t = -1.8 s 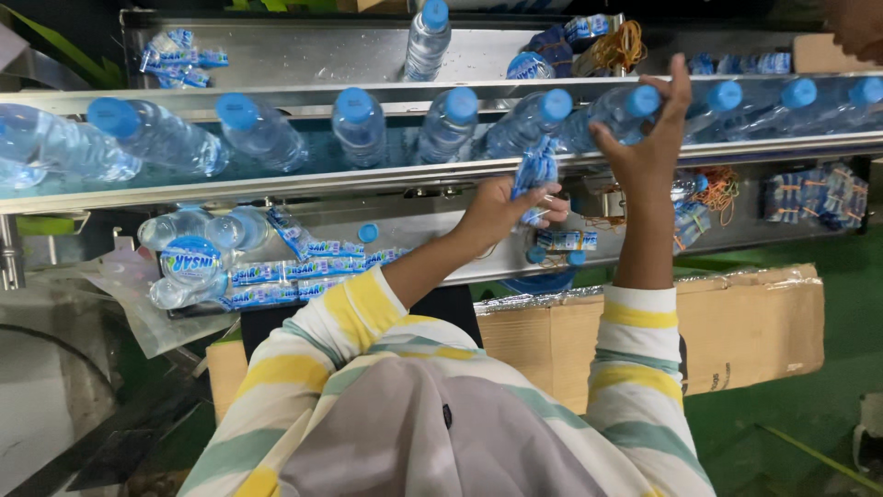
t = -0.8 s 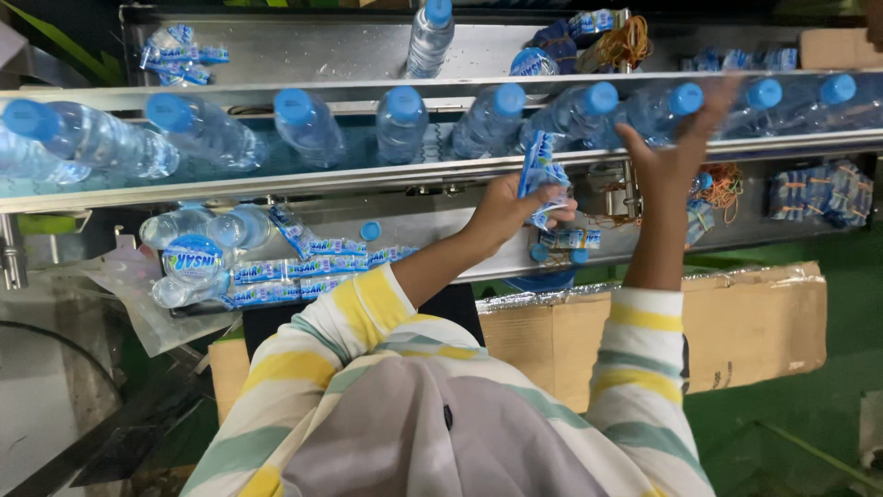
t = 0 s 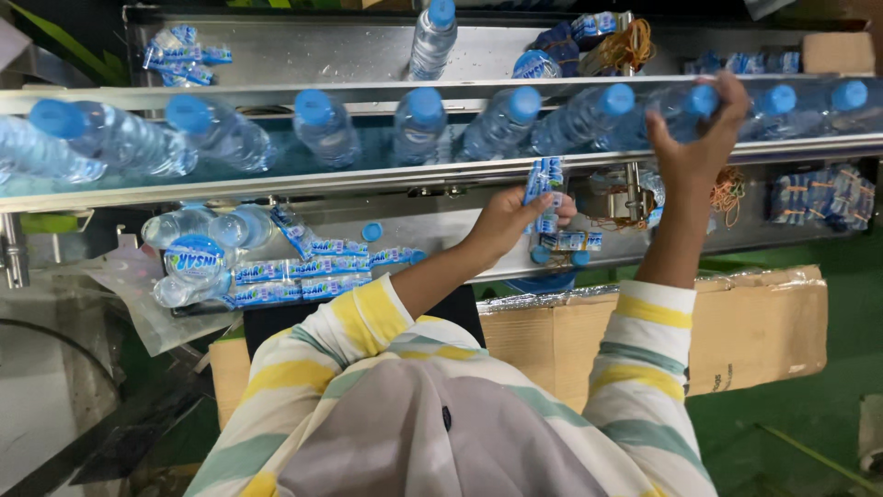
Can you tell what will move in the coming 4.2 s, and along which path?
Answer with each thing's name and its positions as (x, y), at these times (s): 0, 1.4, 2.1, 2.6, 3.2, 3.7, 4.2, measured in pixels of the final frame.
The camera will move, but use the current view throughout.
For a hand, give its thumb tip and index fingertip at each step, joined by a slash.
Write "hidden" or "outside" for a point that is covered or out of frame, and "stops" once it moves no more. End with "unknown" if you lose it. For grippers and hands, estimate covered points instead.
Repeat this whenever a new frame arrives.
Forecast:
small bundle of blue bottle labels: (544, 191) (603, 198) (608, 202) hidden hidden hidden hidden
left hand: (552, 196)/(567, 201) (619, 188)/(616, 202) (594, 200)/(595, 194) (451, 231)/(465, 223) (267, 236)/(280, 222) (349, 295)/(350, 284) (364, 299)/(368, 281)
right hand: (652, 113)/(722, 74) (640, 201)/(645, 197) (637, 202)/(641, 213) (767, 85)/(774, 80) (556, 182)/(555, 174) (369, 269)/(385, 261) (381, 281)/(387, 264)

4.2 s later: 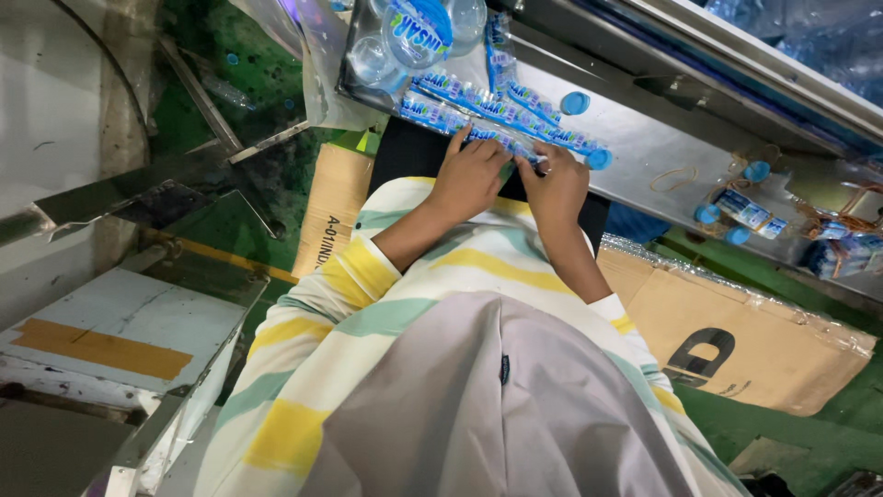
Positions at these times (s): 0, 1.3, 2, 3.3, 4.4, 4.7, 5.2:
thick bundle of blue bottle labels: (505, 142) (862, 155) outside outside outside outside outside
blue bottle label sleeve: hidden (776, 202) outside hidden hidden hidden hidden
left hand: (497, 172)/(510, 156) (779, 157)/(762, 153) (788, 157)/(801, 172) (846, 160)/(864, 144) outside outside/(873, 150) (882, 172)/outside
right hand: (518, 161)/(535, 146) (751, 188)/(788, 175) outside outside outside outside outside

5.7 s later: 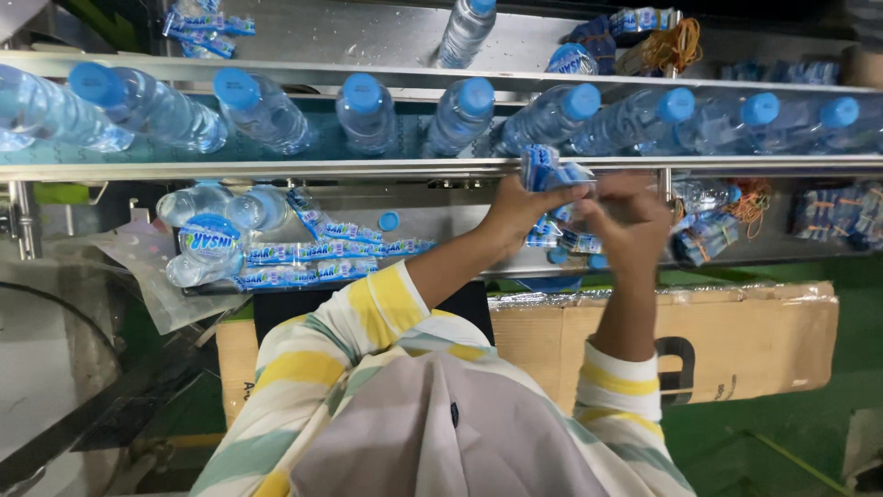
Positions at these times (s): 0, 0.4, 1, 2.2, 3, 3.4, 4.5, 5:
thick bundle of blue bottle labels: (544, 189) (551, 214) (547, 193) (540, 198) (529, 194) (535, 215) (523, 210) (517, 218)
blue bottle label sleeve: (575, 179) (671, 104) hidden hidden hidden hidden hidden hidden
blue bottle label sleeve: hidden hidden hidden hidden (557, 181) (672, 115) (670, 106) (722, 77)
left hand: (579, 191)/(566, 180) (580, 183)/(586, 208) (585, 191)/(563, 192) (567, 192)/(557, 198) (565, 196)/(555, 190) (560, 196)/(569, 207) (555, 188)/(558, 207) (543, 191)/(551, 217)
right hand: (597, 194)/(623, 190) (653, 125)/(662, 124) (647, 140)/(758, 116) (617, 193)/(624, 195) (582, 195)/(606, 185) (660, 129)/(668, 135) (675, 110)/(664, 114) (727, 98)/(721, 116)

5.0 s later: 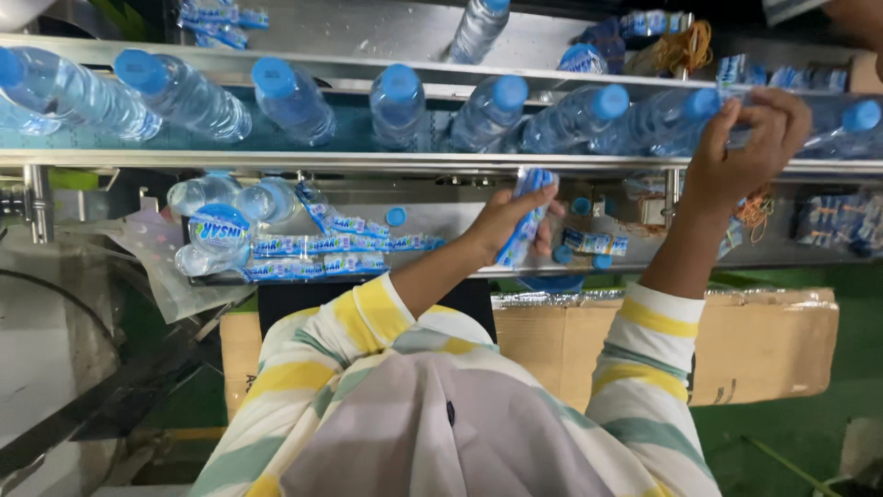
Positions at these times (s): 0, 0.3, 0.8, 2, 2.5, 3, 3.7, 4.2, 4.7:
thick bundle of blue bottle labels: (526, 217) (531, 223) (533, 228) (564, 210) (540, 212) (546, 206) (543, 210) (533, 205) (509, 201)
blue bottle label sleeve: (733, 80) (749, 92) hidden hidden hidden hidden hidden hidden hidden
blue bottle label sleeve: hidden hidden hidden (596, 206) (641, 120) hidden hidden hidden hidden
left hand: (552, 190)/(559, 216) (557, 195)/(565, 221) (559, 203)/(565, 230) (591, 202)/(579, 212) (562, 211)/(563, 209) (576, 195)/(564, 204) (570, 208)/(576, 207) (565, 185)/(565, 202) (545, 197)/(540, 188)
right hand: (737, 102)/(731, 119) (764, 109)/(755, 113) (761, 105)/(825, 100) (595, 214)/(610, 211) (611, 113)/(674, 81) (598, 197)/(605, 201) (644, 119)/(757, 74) (624, 158)/(631, 162) (600, 135)/(717, 99)

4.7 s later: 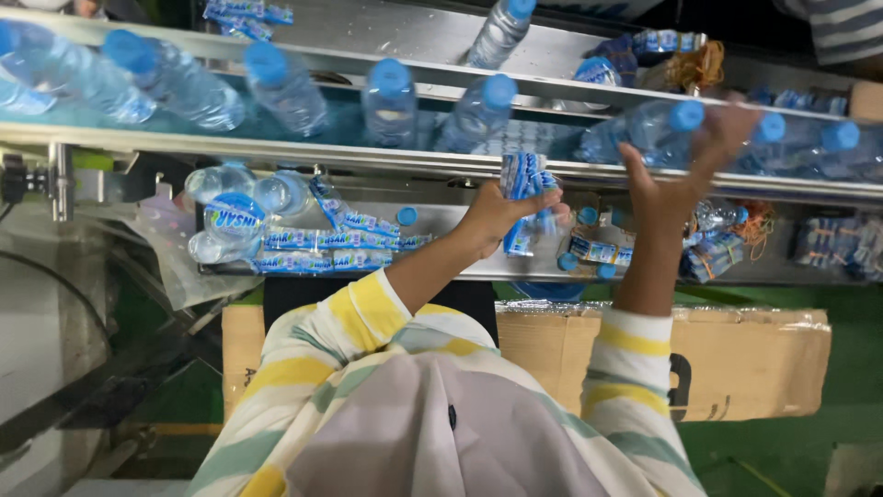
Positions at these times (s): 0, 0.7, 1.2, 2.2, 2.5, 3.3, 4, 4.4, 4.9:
thick bundle of blue bottle labels: (523, 202) (503, 205) (511, 205) (511, 208) (505, 198) (499, 214) (494, 188) (475, 193) (473, 180)
blue bottle label sleeve: hidden hidden hidden (604, 93) (632, 123) hidden hidden hidden hidden
blue bottle label sleeve: hidden hidden hidden hidden hidden hidden (525, 212) (537, 94) hidden
left hand: (559, 199)/(554, 190) (521, 206)/(536, 194) (538, 188)/(530, 204) (521, 211)/(543, 205) (535, 194)/(528, 190) (514, 212)/(530, 202) (520, 198)/(507, 202) (484, 206)/(502, 192) (511, 189)/(499, 189)
right hand: (617, 141)/(736, 112) (569, 117)/(614, 77) (589, 181)/(591, 189) (610, 104)/(613, 111) (608, 122)/(692, 71) (572, 105)/(579, 106) (529, 217)/(540, 211) (525, 101)/(537, 92) (531, 178)/(586, 147)

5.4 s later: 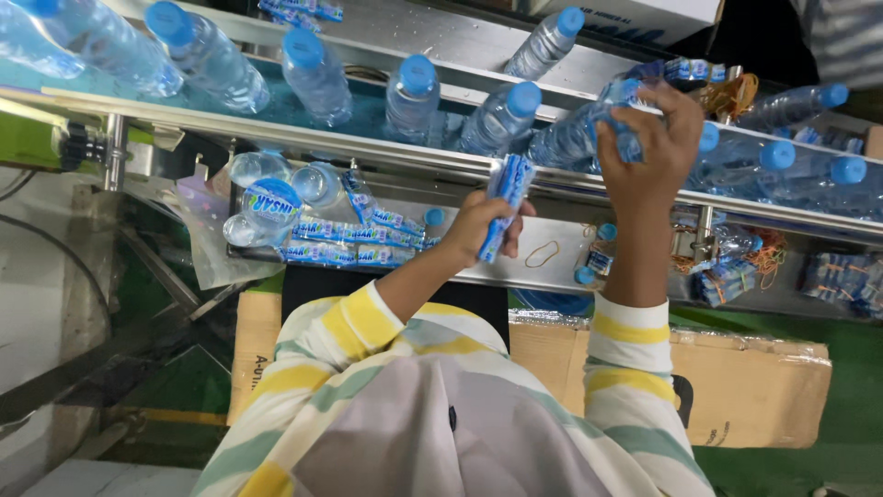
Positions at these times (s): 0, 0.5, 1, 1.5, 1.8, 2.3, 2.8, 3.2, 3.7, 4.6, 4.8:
thick bundle of blue bottle labels: (505, 206) (513, 195) (498, 187) (498, 200) (507, 193) (499, 195) (491, 185) (501, 189) (476, 191) (494, 190) (496, 198)
blue bottle label sleeve: hidden hidden (523, 215) (622, 127) hidden hidden hidden hidden hidden hidden hidden
blue bottle label sleeve: hidden hidden hidden hidden hidden hidden hidden hidden hidden (607, 157) (614, 106)
left hand: (517, 204)/(529, 207) (539, 199)/(525, 199) (520, 188)/(508, 204) (519, 203)/(524, 207) (532, 199)/(537, 193) (522, 188)/(524, 207) (524, 189)/(526, 180) (528, 194)/(513, 197) (496, 193)/(506, 191) (515, 176)/(521, 202) (516, 188)/(525, 205)
right hand: (610, 115)/(619, 116) (573, 189)/(630, 178) (539, 191)/(548, 189) (602, 122)/(635, 103) (607, 150)/(700, 99) (596, 138)/(596, 142) (577, 138)/(663, 89) (560, 194)/(609, 174) (542, 103)/(559, 93) (619, 160)/(624, 169) (610, 115)/(615, 121)

